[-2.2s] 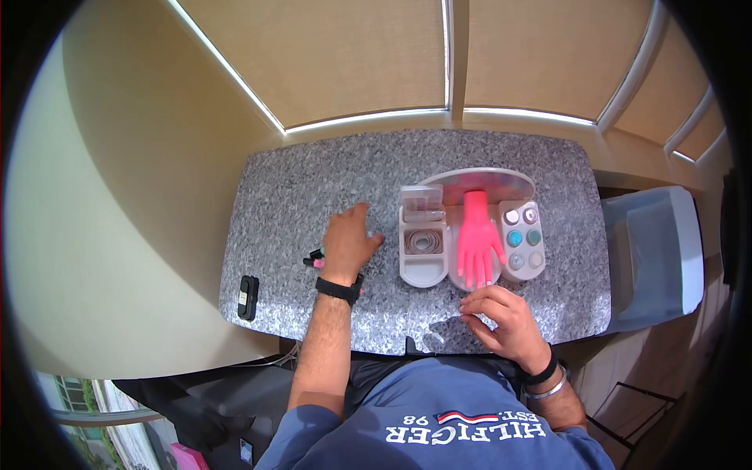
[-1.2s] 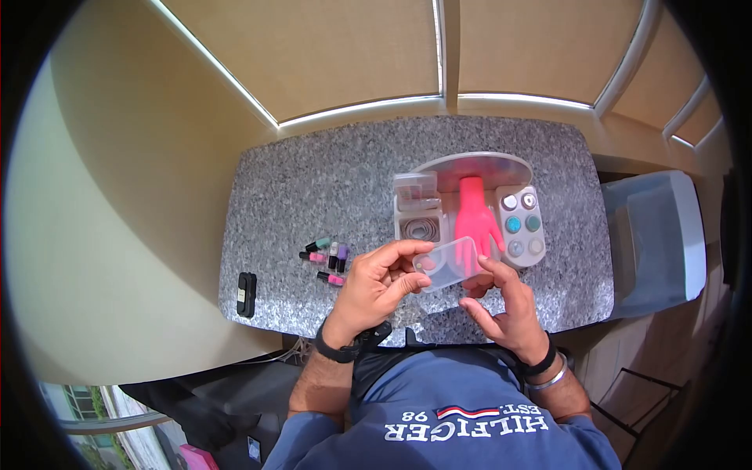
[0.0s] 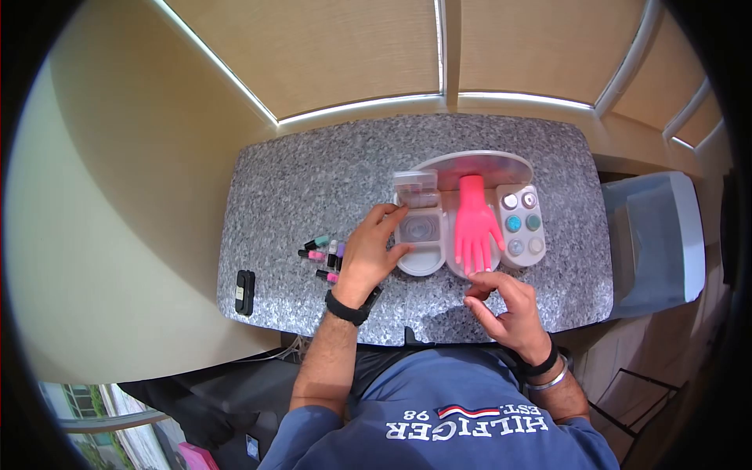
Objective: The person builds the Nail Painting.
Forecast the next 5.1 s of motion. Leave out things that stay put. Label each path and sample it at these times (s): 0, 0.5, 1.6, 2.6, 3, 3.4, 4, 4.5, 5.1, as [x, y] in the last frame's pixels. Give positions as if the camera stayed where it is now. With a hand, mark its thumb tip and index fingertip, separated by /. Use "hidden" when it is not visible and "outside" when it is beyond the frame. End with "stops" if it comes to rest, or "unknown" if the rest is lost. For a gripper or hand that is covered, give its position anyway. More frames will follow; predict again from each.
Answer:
thin pink nail tool: hidden hidden hidden [349, 289] [349, 289] [360, 262] [382, 211] [393, 204] [397, 206]
left hand: [410, 248]/[406, 209] [414, 247]/[407, 212] [393, 253]/[379, 212] [323, 284]/[318, 270] [344, 286]/[336, 274] [363, 285]/[361, 275] [377, 209]/[373, 204] [384, 200]/[379, 197] [372, 217]/[370, 210]
right hand: [468, 302]/[470, 277] [466, 304]/[468, 280] [465, 307]/[467, 288] [463, 307]/[466, 298] [461, 308]/[463, 298] [464, 308]/[466, 298] [471, 306]/[473, 296] [466, 307]/[467, 299] [465, 309]/[467, 300]

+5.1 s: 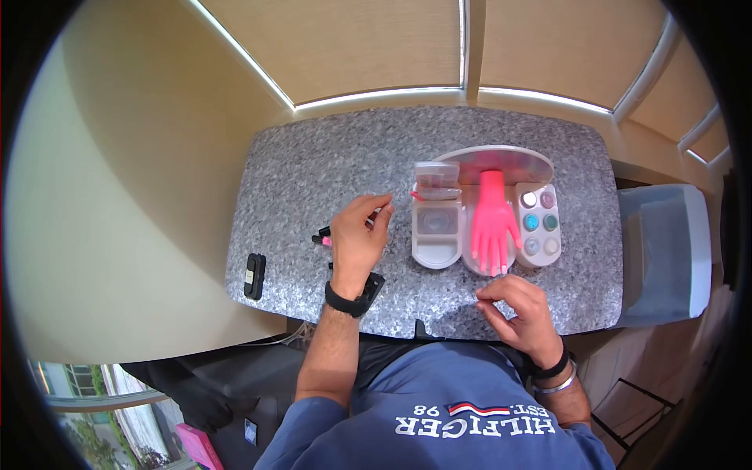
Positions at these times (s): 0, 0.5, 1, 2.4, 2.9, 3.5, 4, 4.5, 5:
pink nail polish bottle: [338, 265] [338, 265] [343, 268] [424, 243] stops
pink nail polish bottle: [322, 240] [322, 240] [322, 240] [322, 240] [327, 241] [325, 248] [414, 261] [438, 247] [435, 246]
left hand: [390, 207]/[389, 199] [328, 255]/[325, 247] [340, 275]/[336, 263] [424, 250]/[426, 229] [320, 249]/[317, 236] [316, 257]/[315, 246] [402, 268]/[409, 256] [435, 255]/[448, 233] [431, 251]/[443, 231]

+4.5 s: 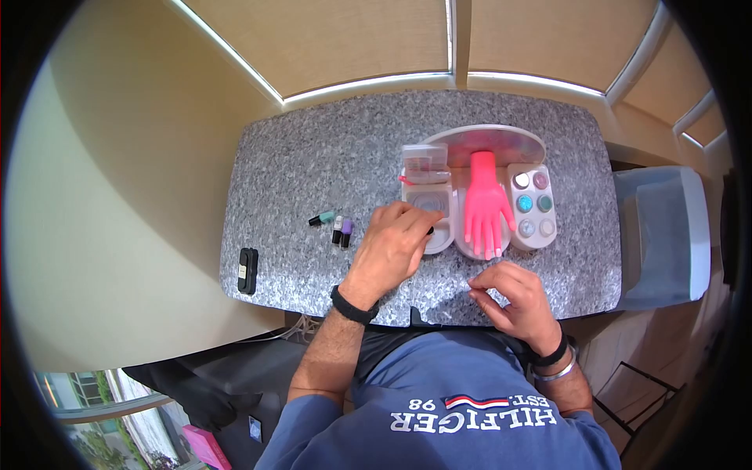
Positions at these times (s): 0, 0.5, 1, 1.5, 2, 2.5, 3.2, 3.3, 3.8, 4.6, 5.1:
purple nail polish bottle: [347, 231] [347, 231] [347, 231] [347, 231] [400, 255] [438, 274] [436, 248] [436, 245] [434, 229] stops
mint green nail polish bottle: [322, 219] [322, 219] [322, 219] [322, 219] [322, 219] [322, 219] [322, 219] [322, 219] [322, 219] [315, 220] [349, 236]
left hand: [426, 239]/[439, 217] [423, 236]/[434, 215] [340, 234]/[333, 222] [348, 242]/[336, 239] [398, 261]/[385, 248] [438, 282]/[426, 270] [393, 272]/[381, 266] [390, 270]/[378, 264] [342, 245]/[334, 243] [306, 228]/[301, 219] [340, 238]/[336, 230]
right hand: [473, 294]/[476, 285] [471, 294]/[475, 285] [470, 293]/[473, 284] [469, 296]/[471, 288] [457, 295]/[457, 280] [444, 284]/[442, 264] [445, 242]/[433, 224] [446, 241]/[433, 220] [446, 242]/[443, 209] [458, 276]/[464, 267] [444, 277]/[447, 268]

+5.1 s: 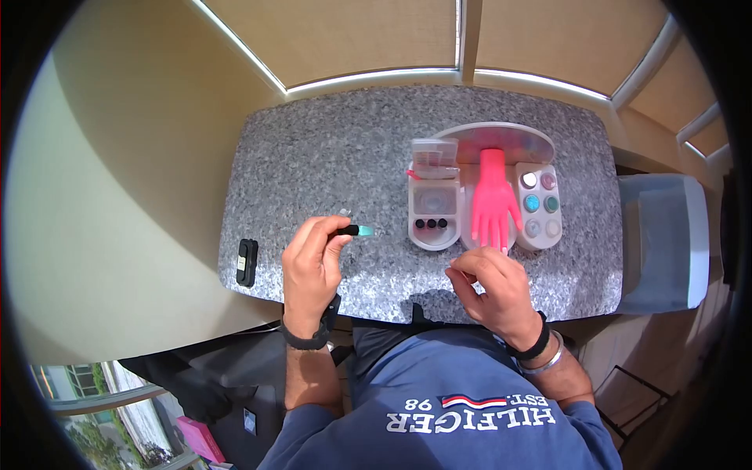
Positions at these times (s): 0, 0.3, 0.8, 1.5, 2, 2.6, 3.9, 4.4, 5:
mint green nail polish bottle: [356, 230] [447, 271] [462, 238] [453, 226] stops
silver nail polish bottle: [339, 221] [339, 221] [339, 221] [339, 221] [338, 223] [353, 226] [434, 236] stops
left hand: [346, 232]/[343, 223] [435, 278]/[438, 263] [410, 265]/[404, 252] [354, 240]/[347, 229] [339, 236]/[328, 226] [349, 231]/[344, 223] [427, 244]/[429, 236] [398, 250]/[401, 245] [394, 292]/[396, 289]
right hand: [451, 275]/[456, 266] [445, 282]/[448, 258] [462, 245]/[458, 229] [457, 236]/[454, 220] [466, 246]/[466, 225] [505, 262]/[508, 252] [502, 272]/[506, 265] [512, 274]/[516, 267] [576, 284]/[585, 281]

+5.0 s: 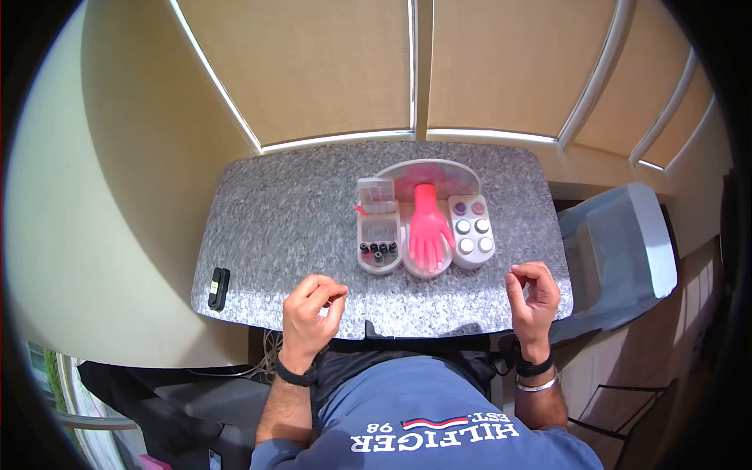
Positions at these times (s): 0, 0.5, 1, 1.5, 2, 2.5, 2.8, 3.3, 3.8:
left hand: [343, 295]/[344, 290] [396, 367]/[389, 360] [416, 379]/[390, 378] [417, 375]/[394, 374] [416, 372]/[394, 372] stops
right hand: [506, 277]/[512, 272] [482, 320]/[491, 314] [427, 357]/[435, 354] [427, 357]/[434, 354] [427, 358]/[435, 355] [426, 353]/[432, 347] stops

